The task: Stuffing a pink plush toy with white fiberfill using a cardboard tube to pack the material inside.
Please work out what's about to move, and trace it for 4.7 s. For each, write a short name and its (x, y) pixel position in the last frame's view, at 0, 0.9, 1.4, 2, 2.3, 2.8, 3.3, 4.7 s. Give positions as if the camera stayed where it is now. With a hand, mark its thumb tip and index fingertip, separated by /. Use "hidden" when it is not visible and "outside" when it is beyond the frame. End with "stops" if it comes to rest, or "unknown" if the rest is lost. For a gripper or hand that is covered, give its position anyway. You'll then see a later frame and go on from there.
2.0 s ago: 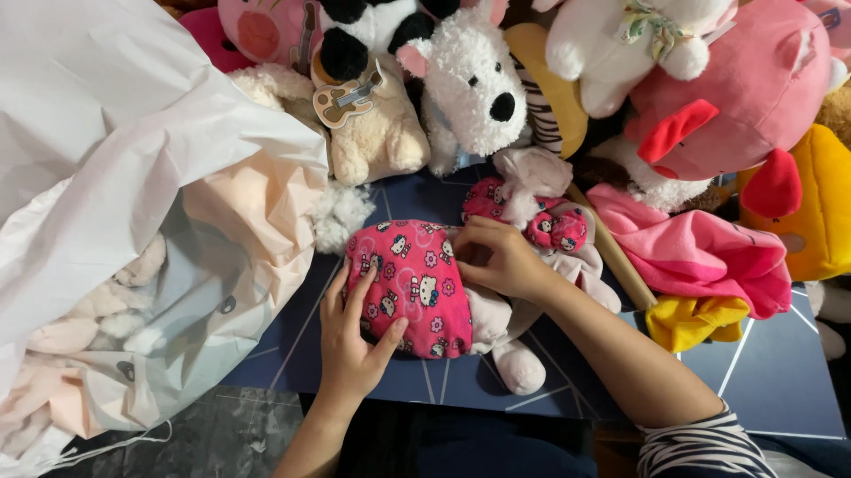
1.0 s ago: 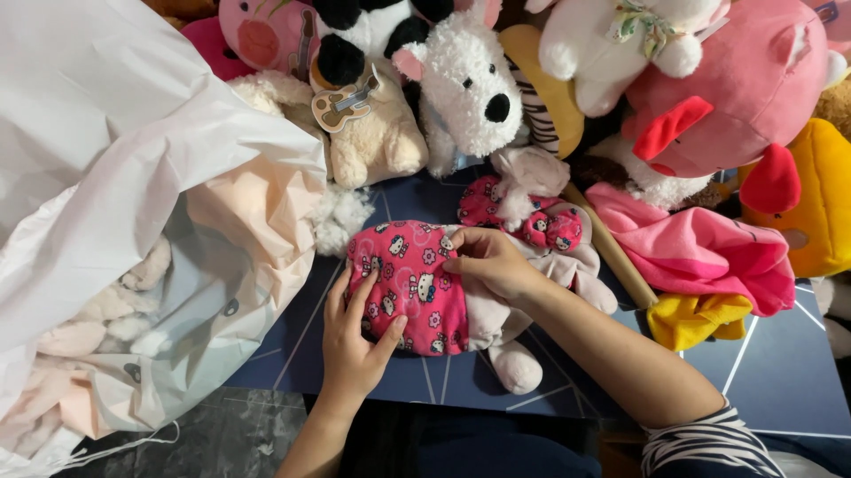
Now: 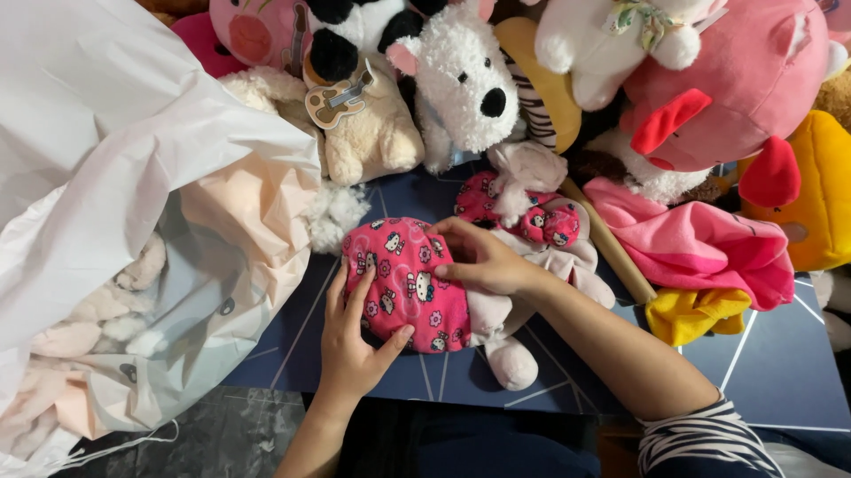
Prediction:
clump of white fiberfill: (335, 215) (335, 215) (335, 215) (335, 215) (369, 201) (392, 201) (427, 194) (392, 200)
left hand: (410, 327)/(370, 269) (383, 313)/(343, 266) (355, 305)/(349, 276) (350, 256)/(311, 213) (359, 204)/(364, 187) (396, 221)/(402, 186) (389, 244)/(373, 206) (388, 242)/(376, 217)
right hand: (435, 270)/(424, 241) (448, 227)/(444, 231) (364, 209)/(339, 196) (422, 196)/(405, 187) (468, 209)/(451, 198) (408, 218)/(394, 190) (464, 189)/(466, 174) (404, 206)/(392, 186)

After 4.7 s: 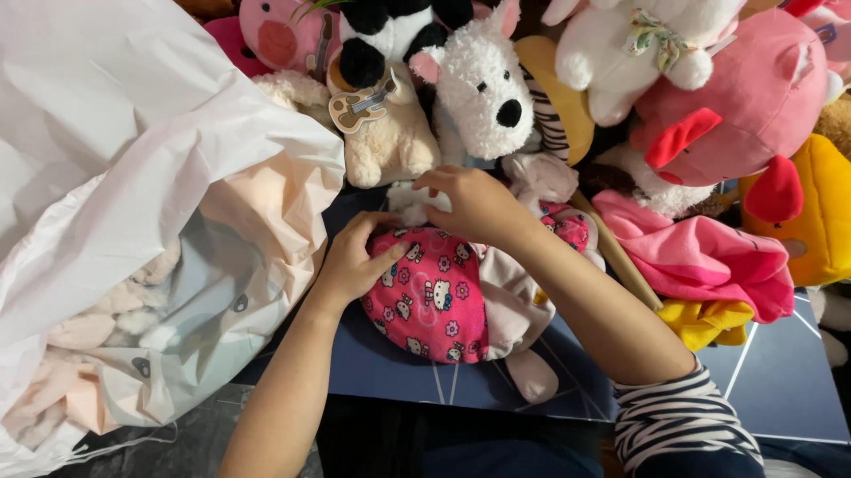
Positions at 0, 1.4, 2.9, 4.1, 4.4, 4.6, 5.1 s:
clump of white fiberfill: (415, 203) (500, 204) stops
left hand: (410, 244)/(397, 219) (408, 242)/(397, 224) (436, 343)/(403, 274) (417, 297)/(425, 258) (409, 307)/(438, 290) (449, 361)/(443, 330) (420, 330)/(417, 320)
right hand: (426, 209)/(415, 190) (537, 232)/(521, 211) (468, 333)/(465, 338) (523, 358)/(520, 328) (544, 318)/(541, 308) (484, 345)/(480, 328) (472, 313)/(469, 305)

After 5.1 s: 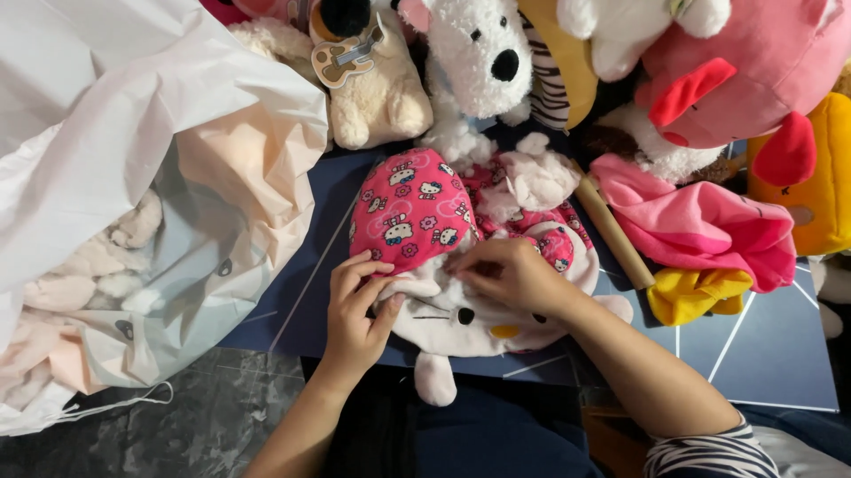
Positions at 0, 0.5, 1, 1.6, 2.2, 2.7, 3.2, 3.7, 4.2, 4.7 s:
brown cardboard tube: (613, 232) (613, 232) (613, 232) (613, 232) (613, 231) (603, 289) (490, 280) (494, 258) (496, 256) (528, 247)
left hand: (402, 294)/(400, 284) (401, 292)/(381, 290) (396, 320)/(388, 320) (404, 321)/(396, 318) (383, 292)/(376, 306) (384, 288)/(367, 239) (424, 297)/(410, 241) (425, 297)/(398, 235) (367, 250)/(359, 202) (382, 228)/(391, 191)
right hand: (456, 277)/(454, 269) (446, 295)/(451, 295) (447, 289)/(435, 278) (451, 275)/(453, 274) (616, 265)/(635, 240) (650, 312)/(642, 286) (496, 283)/(486, 268) (518, 262)/(507, 246) (532, 257)/(513, 245) (566, 246)/(552, 234)

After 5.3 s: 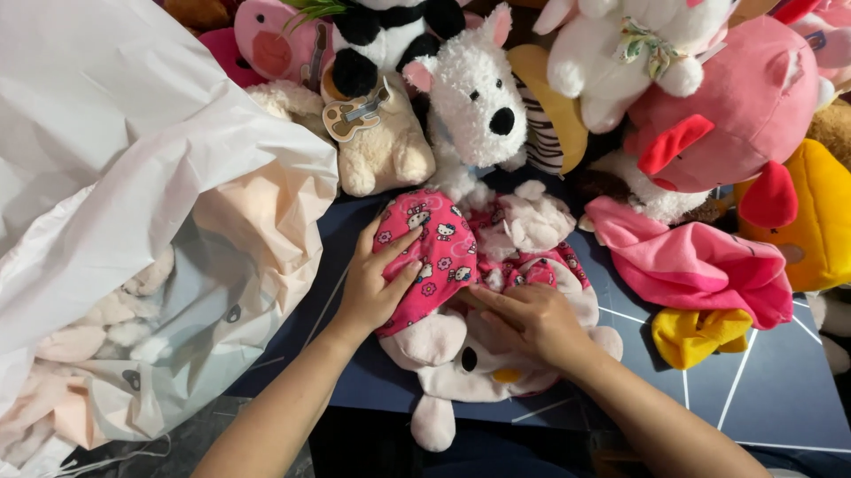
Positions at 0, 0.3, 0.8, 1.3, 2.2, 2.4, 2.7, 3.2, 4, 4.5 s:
brown cardboard tube: (468, 297) (497, 296) (475, 312) (456, 327) (470, 310) (515, 317) (591, 320) (653, 261) (606, 255) (705, 328)
left hand: (421, 263)/(420, 228) (418, 265)/(410, 226) (416, 276)/(419, 253) (420, 285)/(425, 258) (419, 283)/(423, 253) (413, 279)/(417, 250) (400, 277)/(410, 252) (381, 278)/(394, 253) (405, 284)/(400, 245) (397, 283)/(396, 247)
right hand: (485, 313)/(474, 291) (512, 312)/(500, 287) (512, 315)/(495, 300) (488, 342)/(473, 320) (495, 323)/(479, 297) (542, 325)/(529, 301) (669, 291)/(655, 299) (691, 285)/(685, 281) (575, 264)/(577, 256) (461, 226)/(444, 199)

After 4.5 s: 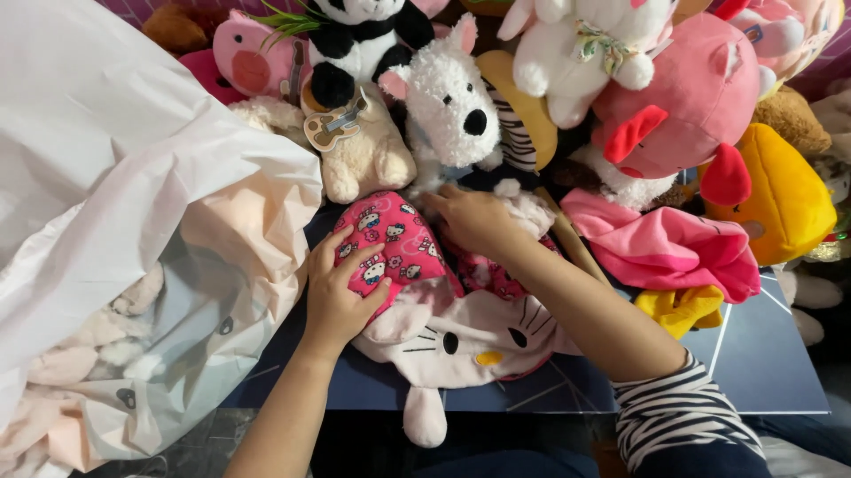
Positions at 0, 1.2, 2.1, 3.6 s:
clump of white fiberfill: (428, 194) (536, 224) (502, 239) (500, 249)
right hand: (444, 224)/(426, 199) (546, 224)/(562, 235) (485, 258)/(495, 247) (493, 267)/(497, 260)

